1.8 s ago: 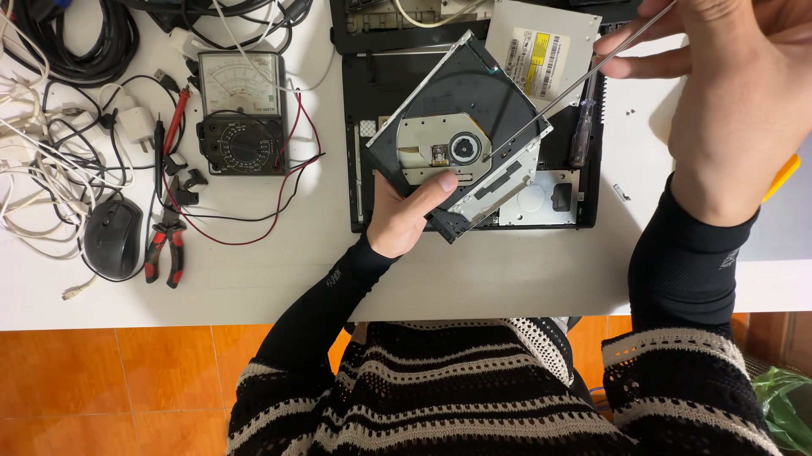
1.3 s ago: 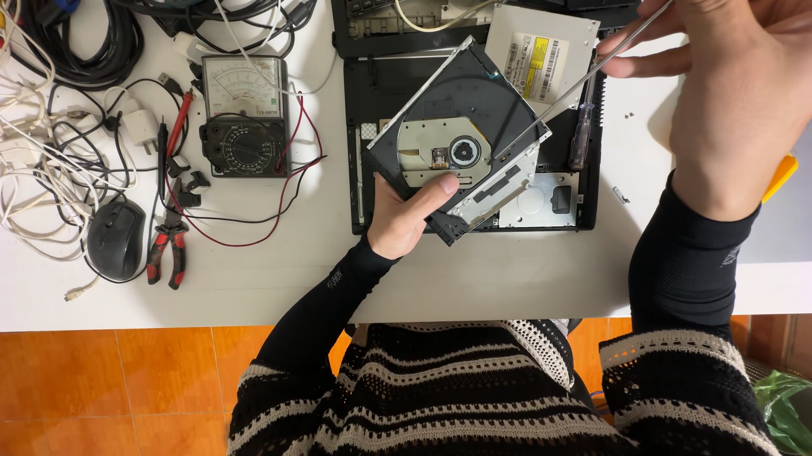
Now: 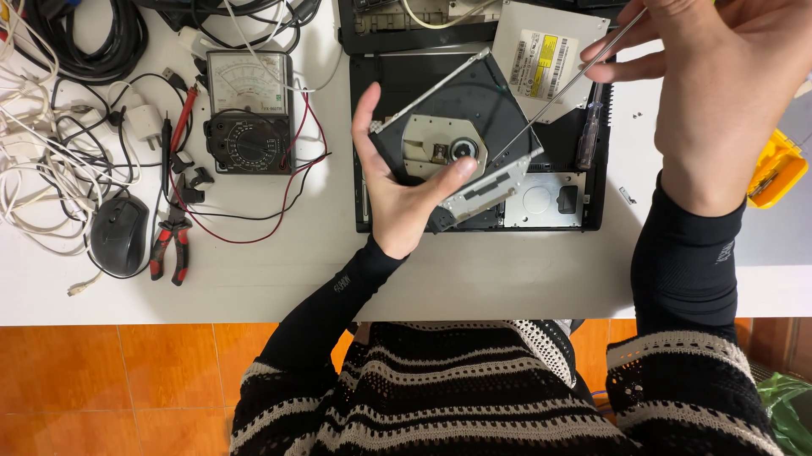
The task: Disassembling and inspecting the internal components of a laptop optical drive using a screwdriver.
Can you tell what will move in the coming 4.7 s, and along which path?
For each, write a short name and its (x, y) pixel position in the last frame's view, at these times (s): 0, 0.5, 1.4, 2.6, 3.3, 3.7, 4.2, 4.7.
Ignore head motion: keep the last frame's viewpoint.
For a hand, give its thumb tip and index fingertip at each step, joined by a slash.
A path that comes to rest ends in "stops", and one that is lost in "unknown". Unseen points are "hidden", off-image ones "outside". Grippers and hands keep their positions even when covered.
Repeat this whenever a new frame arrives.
opened laptop optical drive: (457, 139) (451, 140) (455, 128) (464, 135) (443, 118) (437, 116) (439, 112) (439, 109)
long red and yellow screwdriver: (628, 27) (624, 30) (651, 101) (637, 103) (664, 89) (607, 91) (595, 87) (540, 116)
left hand: (467, 162)/(391, 84) (448, 138)/(409, 100) (463, 159)/(454, 115) (473, 164)/(460, 130) (454, 143)/(434, 104) (446, 141)/(424, 100) stops
right hand: outside/(638, 5) outside (710, 93)/(758, 64) (681, 91)/(742, 57) (697, 81)/outside (626, 70)/(803, 1) (582, 94)/(705, 39) (537, 121)/(608, 64)

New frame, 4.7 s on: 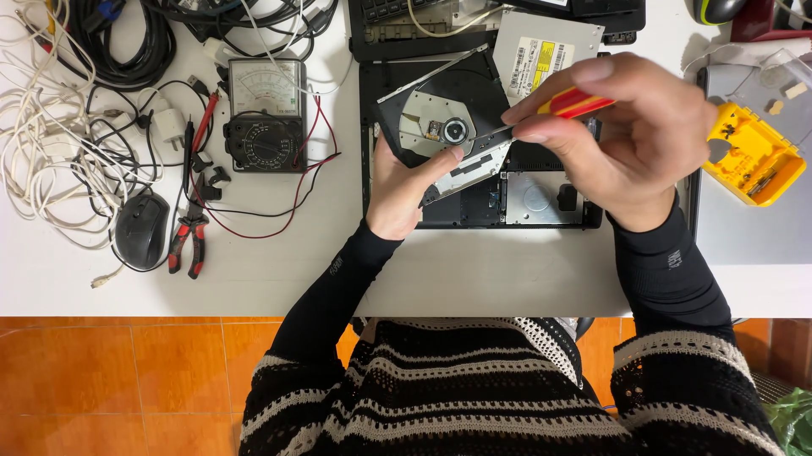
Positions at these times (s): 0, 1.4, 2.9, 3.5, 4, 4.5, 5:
long red and yellow screwdriver: (533, 115) (526, 116) (544, 96) (555, 84) (561, 75) (563, 81) (569, 81)
right hand: (532, 121)/(588, 67) (520, 124)/(562, 70) (547, 93)/(602, 21) (589, 67)/(657, 3) (595, 68)/(657, 8) (580, 62)/outside (581, 69)/outside

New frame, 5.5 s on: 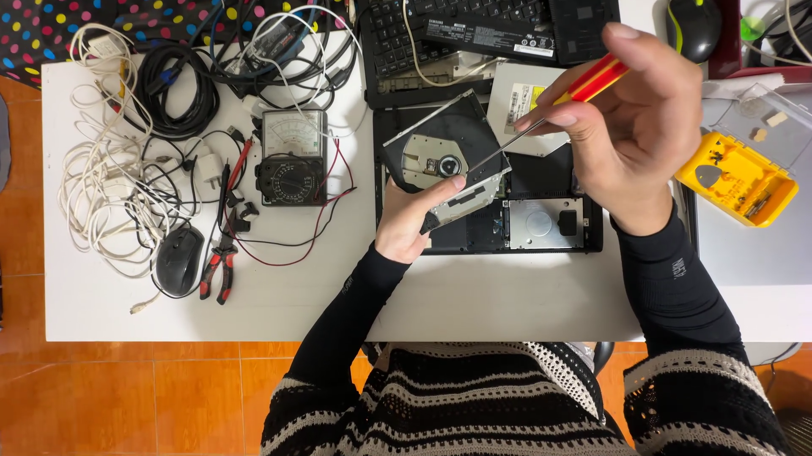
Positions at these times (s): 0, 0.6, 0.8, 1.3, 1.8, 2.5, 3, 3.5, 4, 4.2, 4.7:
opened laptop optical drive: (447, 158) (442, 158) (443, 157) (442, 152) (426, 130) (418, 138) stops
long red and yellow screwdriver: (546, 114) (530, 127) (520, 134) (510, 150) (617, 122) (568, 177) (536, 194) stops
left hand: (458, 183)/(452, 159) (454, 185)/(451, 166) (455, 184)/(451, 166) (446, 180)/(439, 155) (424, 168)/(428, 137) (431, 168)/(425, 143) (437, 169)/(433, 160) (438, 169)/(438, 167) (436, 170)/(431, 155) (435, 171)/(428, 146) (434, 170)/(427, 145)
right hand: (558, 110)/(619, 48) (544, 126)/(607, 64) (531, 140)/(587, 73) (503, 171)/(539, 118) (647, 122)/(740, 84) (610, 200)/(629, 189) (558, 222)/(582, 213) (556, 219)/(579, 215) (551, 219)/(576, 216) (548, 222)/(572, 219) (551, 226)/(568, 225)

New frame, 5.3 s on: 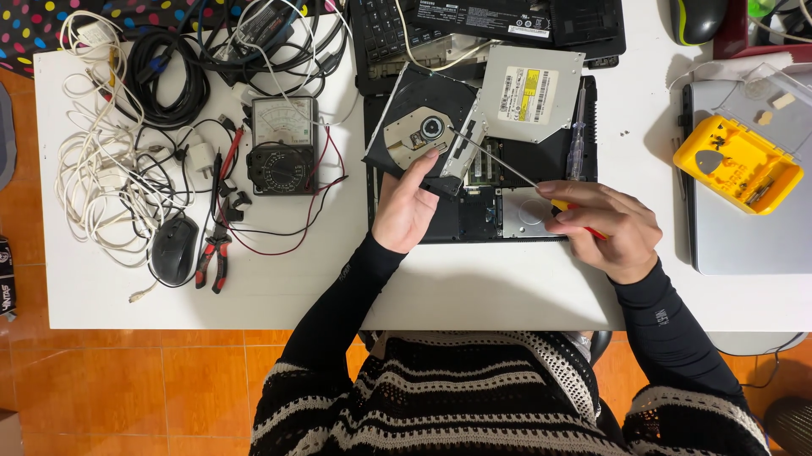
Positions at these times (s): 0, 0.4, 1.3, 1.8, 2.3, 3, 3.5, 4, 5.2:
opened laptop optical drive: (424, 128) (421, 131) (410, 136) (410, 134) (410, 134) (410, 136) (412, 137) (416, 137) (430, 141)
long red and yellow screwdriver: (534, 185) (533, 189) (519, 202) (519, 201) (518, 204) (521, 203) (526, 204) (592, 204) (580, 124)
left hand: (428, 160)/(433, 139) (432, 160)/(427, 134) (425, 150)/(404, 126) (426, 151)/(409, 128) (427, 151)/(412, 128) (428, 152)/(411, 130) (428, 154)/(409, 128) (433, 154)/(413, 129) (448, 159)/(437, 140)
right hand: (550, 211)/(565, 212) (546, 219)/(568, 215) (536, 237)/(554, 231) (539, 240)/(551, 234) (535, 245)/(551, 237) (537, 242)/(555, 234) (538, 243)/(564, 232) (645, 238)/(658, 217) (480, 162)/(481, 151)

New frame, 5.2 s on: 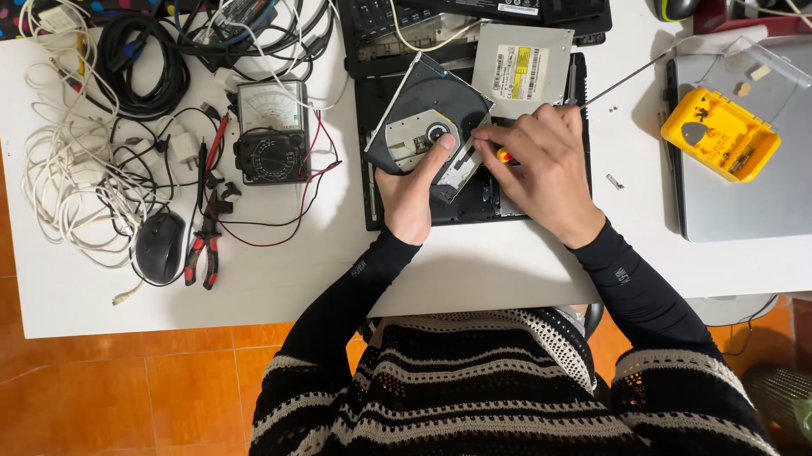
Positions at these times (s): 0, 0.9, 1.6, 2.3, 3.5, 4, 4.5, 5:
opened laptop optical drive: (429, 127) (447, 124) (458, 130) (494, 145) (483, 185) (485, 187) (485, 189) (467, 175)
long red and yellow screwdriver: (584, 105) (570, 115) (569, 124) (587, 117) (550, 142) (551, 144) (552, 145) (649, 87)
left hand: (448, 145)/(435, 126) (467, 160)/(451, 136) (470, 164)/(466, 141) (403, 187)/(457, 149) (452, 190)/(474, 174) (455, 193)/(478, 178) (457, 196)/(479, 178) (455, 178)/(466, 161)
right hand: (482, 147)/(483, 135) (479, 140)/(487, 131) (493, 140)/(517, 114) (522, 136)/(550, 95) (504, 170)/(509, 134) (504, 172)/(510, 136) (502, 172)/(511, 140) (658, 80)/(660, 57)

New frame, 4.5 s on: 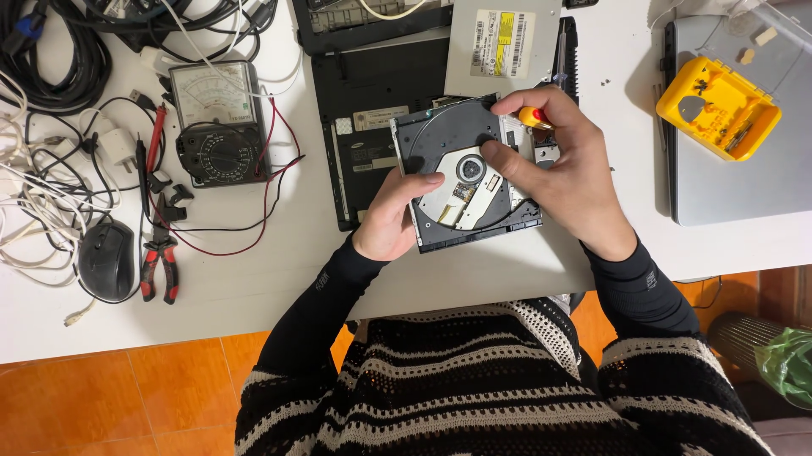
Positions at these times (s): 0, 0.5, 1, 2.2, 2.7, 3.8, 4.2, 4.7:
opened laptop optical drive: (466, 172) (445, 155) (433, 152) (440, 155) stops
long red and yellow screwdriver: (546, 123) (679, 61) (585, 133) (559, 112) (575, 83) (567, 123) (607, 65) (605, 21)
left hand: (433, 180)/(458, 155) (431, 161)/(442, 136) (435, 159)/(435, 135) (443, 161)/(444, 140) stops
right hand: (487, 154)/(497, 115) (694, 54)/(699, 19) (685, 166)/(637, 94) (620, 129)/(641, 62) (645, 91)/(645, 38) (652, 120)/(630, 103) (677, 168)/(656, 154) (737, 18)/(699, 17)

